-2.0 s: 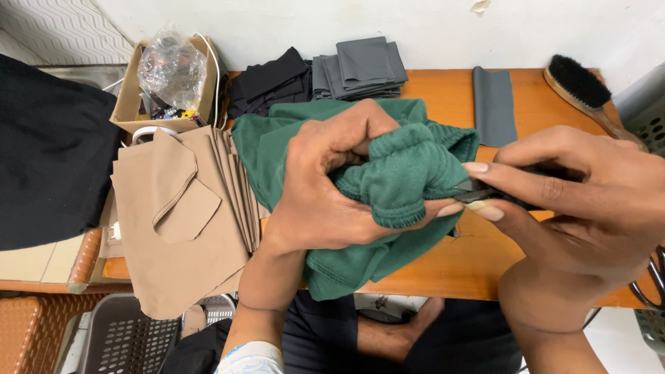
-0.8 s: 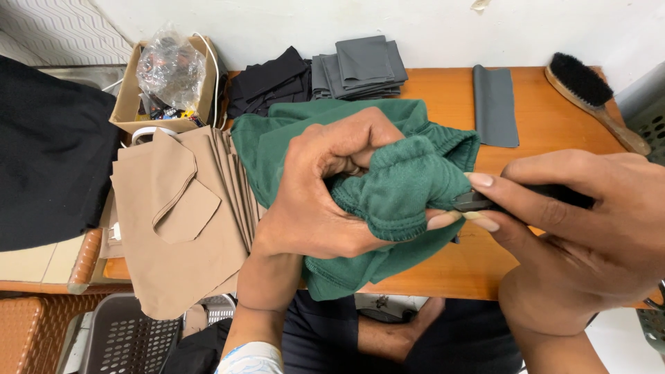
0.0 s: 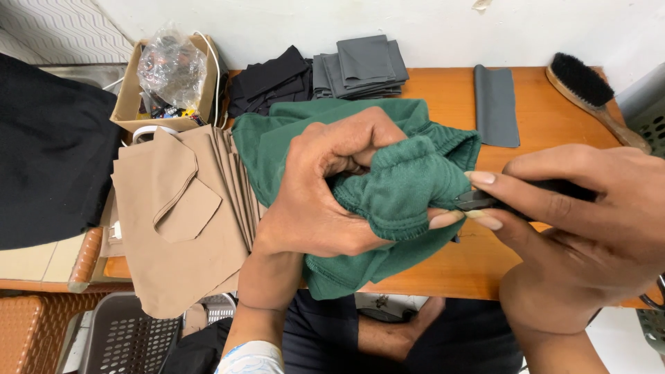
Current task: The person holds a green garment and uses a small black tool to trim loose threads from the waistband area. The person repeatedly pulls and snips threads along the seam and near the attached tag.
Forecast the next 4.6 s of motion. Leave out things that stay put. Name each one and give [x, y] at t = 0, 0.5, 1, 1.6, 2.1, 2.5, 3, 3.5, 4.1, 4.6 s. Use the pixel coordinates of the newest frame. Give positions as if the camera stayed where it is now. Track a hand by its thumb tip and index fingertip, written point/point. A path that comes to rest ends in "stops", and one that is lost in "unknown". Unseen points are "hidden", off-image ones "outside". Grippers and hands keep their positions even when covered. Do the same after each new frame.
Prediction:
small black thread snips: [509, 198] [508, 195] [507, 195] [506, 197] [507, 198] [509, 196] [513, 195] [529, 192] [520, 190] [521, 190]
left hand: [453, 219]/[408, 181] [452, 214]/[397, 184] [409, 207]/[401, 178] [416, 206]/[403, 184] [416, 207]/[402, 185] [409, 204]/[403, 183] [396, 207]/[400, 184] [441, 212]/[408, 185] [431, 199]/[413, 170] [444, 200]/[412, 173]
right hand: [489, 218]/[482, 181] [490, 214]/[488, 175] [484, 213]/[491, 175] [485, 211]/[490, 175] [481, 212]/[488, 175] [479, 207]/[486, 173] [481, 207]/[488, 166] [493, 203]/[497, 148] [481, 190]/[493, 150] [482, 192]/[495, 153]

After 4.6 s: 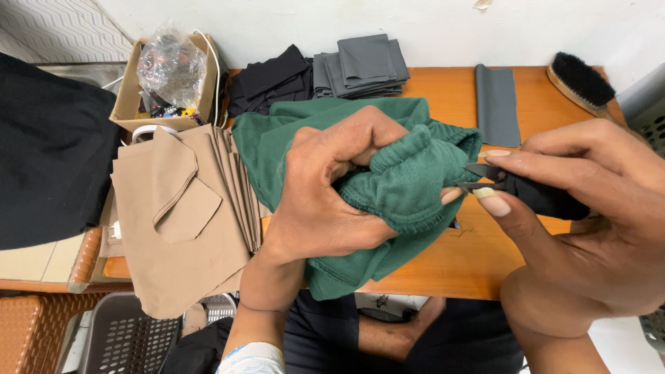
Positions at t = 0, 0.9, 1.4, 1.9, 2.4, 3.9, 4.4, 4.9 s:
green garment: [381, 193] [380, 194] [379, 194] [378, 194] [383, 215] [383, 198] stops
small black thread snips: [523, 189] [522, 186] [521, 184] [518, 188] [534, 180] [563, 198] [544, 204] [526, 186]
left hand: [446, 200]/[414, 172] [416, 200]/[412, 170] [454, 202]/[401, 178] [455, 211]/[406, 175] [417, 154]/[427, 153] [465, 208]/[413, 186] [463, 207]/[417, 184] [465, 207]/[422, 182]
right hand: [483, 191]/[497, 153] [482, 183]/[500, 149] [486, 184]/[500, 149] [480, 189]/[498, 156] [502, 183]/[515, 147] [505, 166]/[510, 165] [511, 209]/[508, 169] [504, 195]/[497, 171]

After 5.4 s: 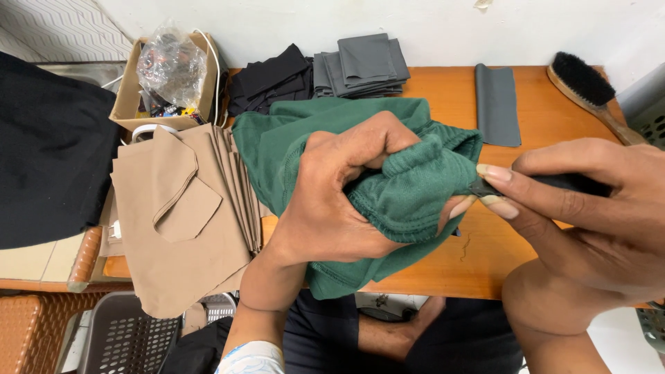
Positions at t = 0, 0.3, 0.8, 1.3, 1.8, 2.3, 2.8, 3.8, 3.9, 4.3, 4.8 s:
green garment: [384, 198] [386, 198] [387, 197] [386, 197] [387, 193] [386, 193] [385, 205] [362, 183] [362, 183] [349, 188] [371, 181]
small black thread snips: [530, 184] [532, 185] [533, 184] [545, 195] [533, 193] [611, 157] [613, 221] [536, 183] [509, 167] [452, 169] [512, 159]
left hand: [461, 209]/[423, 183] [463, 206]/[418, 183] [466, 205]/[417, 186] [464, 207]/[420, 182] [452, 189]/[416, 171] [431, 185]/[406, 165] [390, 164]/[383, 140] [295, 137]/[296, 103] [296, 139]/[280, 116] [290, 152]/[285, 120] [258, 94]/[268, 132]
right hand: [499, 196]/[496, 174] [501, 192]/[497, 174] [498, 194]/[494, 177] [513, 197]/[507, 161] [453, 177]/[461, 152] [552, 119]/[586, 138] [530, 195]/[531, 194] [461, 226]/[452, 168] [432, 193]/[416, 119] [400, 196]/[413, 180] [463, 169]/[434, 157]

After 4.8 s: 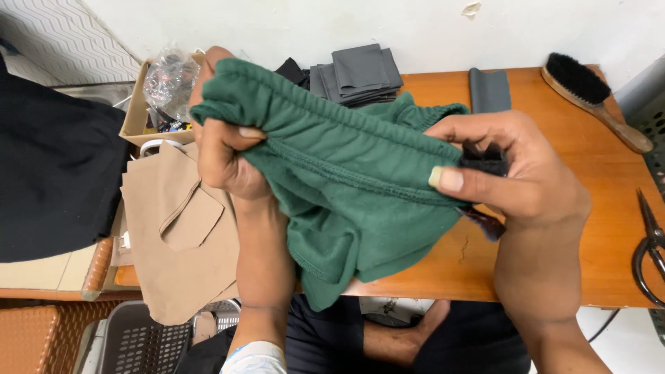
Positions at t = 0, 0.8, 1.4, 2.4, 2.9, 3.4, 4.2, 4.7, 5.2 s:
green garment: [353, 187] [384, 202] [369, 212] [376, 235] [360, 221] [374, 219] [376, 213] [384, 216] [384, 215]
small black thread snips: [484, 162] [499, 148] [507, 158] [515, 188] [514, 149] [538, 194] [541, 196] [571, 193] [586, 200]
left hand: [245, 109]/[256, 144] [388, 194]/[427, 132] [402, 153]/[385, 189] [408, 216]/[399, 222] [388, 176]/[406, 180] [395, 171]/[411, 180] [378, 152]/[417, 145] [386, 171]/[393, 172] [384, 168]/[410, 157]
right hand: [438, 172]/[412, 162] [453, 188]/[434, 157] [470, 192]/[442, 175] [461, 225]/[462, 235] [475, 167]/[434, 122] [442, 225]/[458, 171] [455, 179]/[464, 152] [485, 163]/[493, 168] [591, 222]/[516, 157]

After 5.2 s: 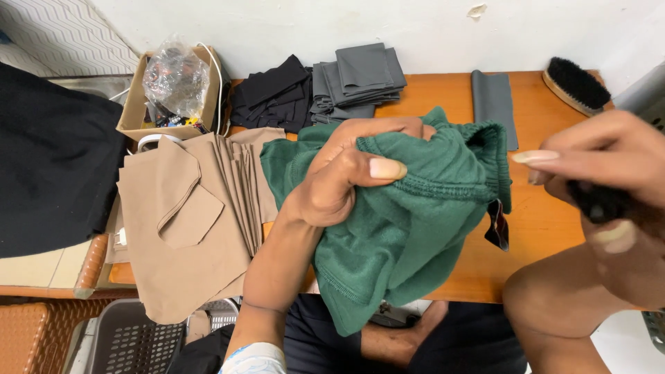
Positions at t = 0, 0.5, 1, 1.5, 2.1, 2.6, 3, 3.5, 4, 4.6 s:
green garment: [395, 213] [396, 213] [394, 214] [394, 214] [395, 213] [390, 216] stops
small black thread snips: [600, 201] [525, 201] [518, 197] [523, 196] [535, 189] [511, 189] [503, 188] [536, 163] [531, 183] [625, 227]
left hand: [397, 165]/[422, 155] [395, 166]/[431, 140] [403, 167]/[397, 170] [400, 167]/[431, 139] [399, 168]/[378, 169] [388, 157]/[376, 168] [381, 158]/[398, 159] [379, 160]/[364, 166] [376, 156]/[375, 164] [377, 159]/[357, 156]
right hand: [605, 222]/[528, 157] [516, 198]/[497, 166] [510, 199]/[495, 172] [503, 207]/[498, 181] [527, 193]/[516, 156] [503, 190]/[485, 158] [494, 195]/[479, 168] [525, 165]/[508, 130] [484, 221]/[473, 148] [573, 263]/[568, 270]

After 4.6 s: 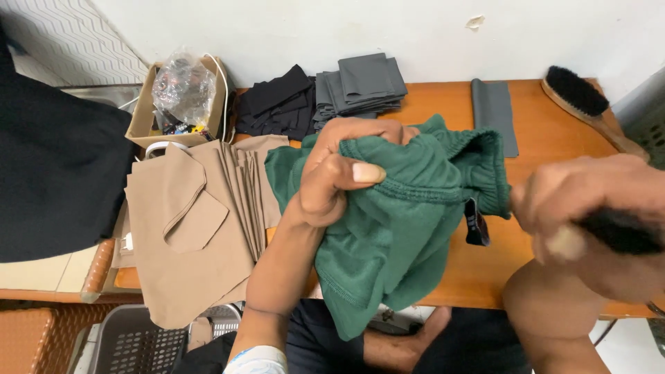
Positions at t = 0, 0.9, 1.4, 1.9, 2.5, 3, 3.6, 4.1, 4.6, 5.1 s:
green garment: [388, 218] [382, 211] [385, 207] [382, 214] [382, 243] [385, 230] [381, 231] stops
small black thread snips: [618, 229] [534, 194] [535, 172] [537, 172] [528, 171] [488, 186] [488, 183] [490, 186] stops
left hand: [379, 164]/[360, 161] [375, 149]/[347, 154] [371, 135]/[365, 146] [448, 201]/[435, 151] [439, 204]/[438, 193] [433, 176]/[410, 189] [426, 176]/[422, 182] [427, 182]/[420, 189] [427, 186]/[426, 186] [426, 187]/[426, 186]
right hand: [569, 263]/[566, 271] [460, 191]/[454, 164] [466, 160]/[470, 154] [467, 164]/[472, 164] [487, 168]/[484, 130] [477, 187]/[460, 155] [468, 191]/[461, 164] [469, 193]/[457, 168] [467, 195]/[453, 173] [468, 192]/[457, 175]

